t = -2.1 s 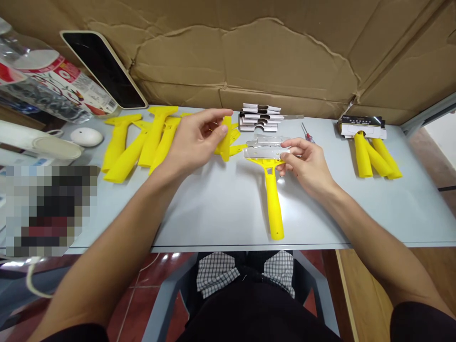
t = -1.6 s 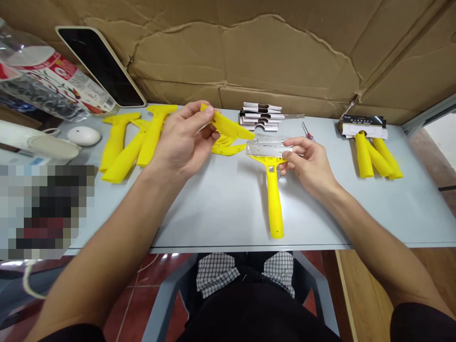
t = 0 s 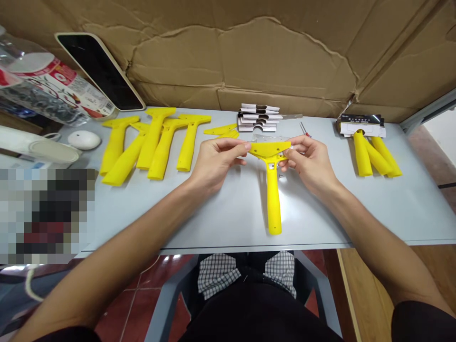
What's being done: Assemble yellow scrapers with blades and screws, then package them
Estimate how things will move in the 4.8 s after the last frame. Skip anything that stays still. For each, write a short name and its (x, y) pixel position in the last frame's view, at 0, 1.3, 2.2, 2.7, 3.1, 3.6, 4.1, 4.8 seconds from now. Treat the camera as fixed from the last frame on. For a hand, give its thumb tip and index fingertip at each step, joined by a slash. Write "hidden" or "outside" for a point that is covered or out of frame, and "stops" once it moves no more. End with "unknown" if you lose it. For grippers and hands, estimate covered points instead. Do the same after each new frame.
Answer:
yellow clamp plate: (269, 149) (267, 153) (268, 154) (265, 156) (265, 157) stops
left hand: (256, 145)/(247, 146) (262, 156)/(252, 148) (253, 148)/(251, 146) (256, 156)/(250, 143) (255, 157)/(251, 144) (262, 157)/(255, 161) (255, 152)/(257, 158) (255, 157)/(251, 161)

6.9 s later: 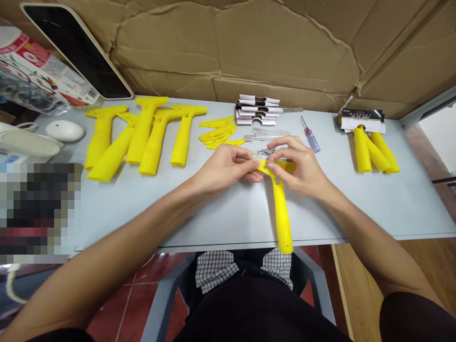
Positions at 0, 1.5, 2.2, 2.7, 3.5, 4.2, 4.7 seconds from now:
yellow scraper handle with blade: (280, 201) (277, 198) (277, 188) (278, 189) (278, 186) (273, 189) (257, 181)
yellow clamp plate: (269, 166) (272, 165) (270, 156) (270, 157) (271, 154) (270, 156) (265, 148)
small metal screw: (266, 164) (262, 164) (260, 156) (260, 157) (261, 154) (258, 156) (258, 144)
left hand: (265, 163)/(263, 170) (262, 159)/(259, 165) (260, 152)/(259, 143) (258, 152)/(259, 146) (258, 148)/(259, 154) (261, 152)/(256, 157) (267, 157)/(248, 126)
right hand: (271, 164)/(269, 168) (280, 149)/(276, 151) (274, 157)/(277, 148) (276, 157)/(277, 147) (276, 155)/(279, 145) (272, 155)/(275, 154) (271, 153)/(274, 153)

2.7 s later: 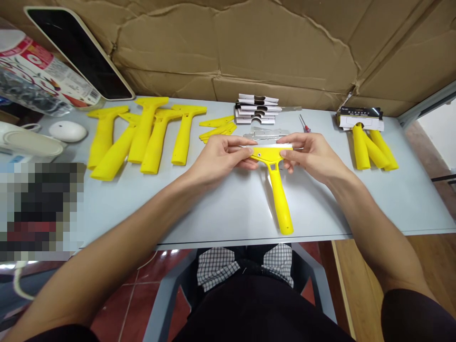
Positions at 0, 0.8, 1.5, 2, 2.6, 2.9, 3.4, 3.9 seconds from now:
yellow scraper handle with blade: (277, 186) (277, 183) (272, 186) (256, 179) (253, 165) (250, 166) (239, 165) (238, 161)
yellow clamp plate: (269, 155) (270, 152) (269, 154) (264, 146) (268, 144) (267, 146) (259, 131) (253, 131)
small metal screw: (259, 155) (260, 152) (257, 154) (257, 143) (256, 137) (255, 134) (254, 129) (245, 128)
left hand: (257, 151)/(258, 145) (257, 147)/(258, 152) (260, 150)/(255, 155) (267, 155)/(247, 125) (262, 169)/(264, 139) (264, 166)/(263, 140) (259, 159)/(248, 154) (259, 152)/(242, 156)
right hand: (275, 154)/(276, 145) (275, 153)/(278, 143) (271, 153)/(274, 152) (270, 151)/(273, 151) (270, 153)/(275, 150) (267, 152)/(275, 150) (311, 107)/(293, 132) (285, 154)/(279, 154)

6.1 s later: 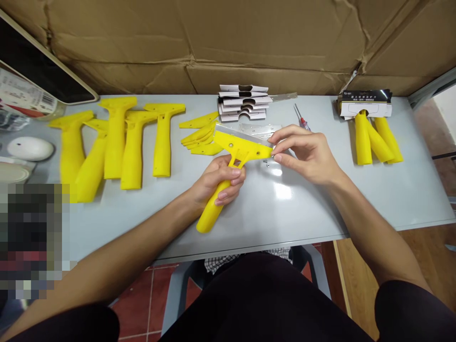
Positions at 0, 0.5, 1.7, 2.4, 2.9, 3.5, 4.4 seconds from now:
yellow scraper handle with blade: (226, 180) (229, 182) (231, 184) (232, 184) (231, 184) (232, 186) (222, 173)
yellow clamp plate: (243, 146) (245, 149) (245, 151) (246, 151) (246, 151) (248, 154) (232, 136)
small metal screw: (236, 145) (233, 148) (237, 150) (237, 151) (237, 150) (239, 152) (220, 135)
small metal screw: (273, 156) (274, 155) (263, 158) (262, 158) (262, 157) (263, 160) (248, 141)
left hand: (248, 171)/(231, 183) (253, 176)/(234, 185) (258, 180)/(239, 186) (260, 182)/(239, 187) (259, 181)/(238, 188) (260, 186)/(241, 187) (241, 163)/(226, 171)
right hand: (271, 162)/(271, 158) (272, 161)/(272, 157) (262, 164)/(262, 160) (262, 164)/(262, 161) (263, 162)/(263, 160) (259, 168)/(271, 156) (301, 131)/(294, 125)

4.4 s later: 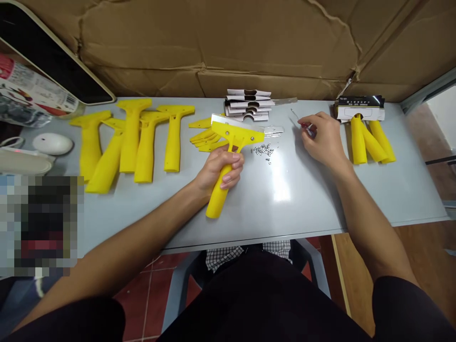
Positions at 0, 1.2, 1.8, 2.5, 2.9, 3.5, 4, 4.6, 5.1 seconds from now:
yellow scraper handle with blade: (228, 167) (239, 173) (237, 172) (232, 171) stops
yellow clamp plate: (238, 134) (251, 143) (248, 142) (243, 138) stops
small screwdriver with purple and red handle: (304, 126) (291, 151) (292, 148) (288, 143) stops
small metal screw: (252, 139) (260, 149) (259, 147) (254, 142) stops
left hand: (246, 158)/(232, 166) (260, 171)/(239, 160) (258, 170)/(235, 159) (253, 167)/(232, 158) (252, 165)/(232, 156) (250, 160)/(233, 158) (253, 164)/(232, 156) stops
right hand: (300, 133)/(294, 127) (291, 158)/(279, 159) (287, 148)/(287, 152) (289, 144)/(288, 145) (289, 146)/(292, 147) (287, 149)/(290, 144) (291, 144)/(292, 142) (288, 142)/(293, 142) (287, 143)/(293, 143)

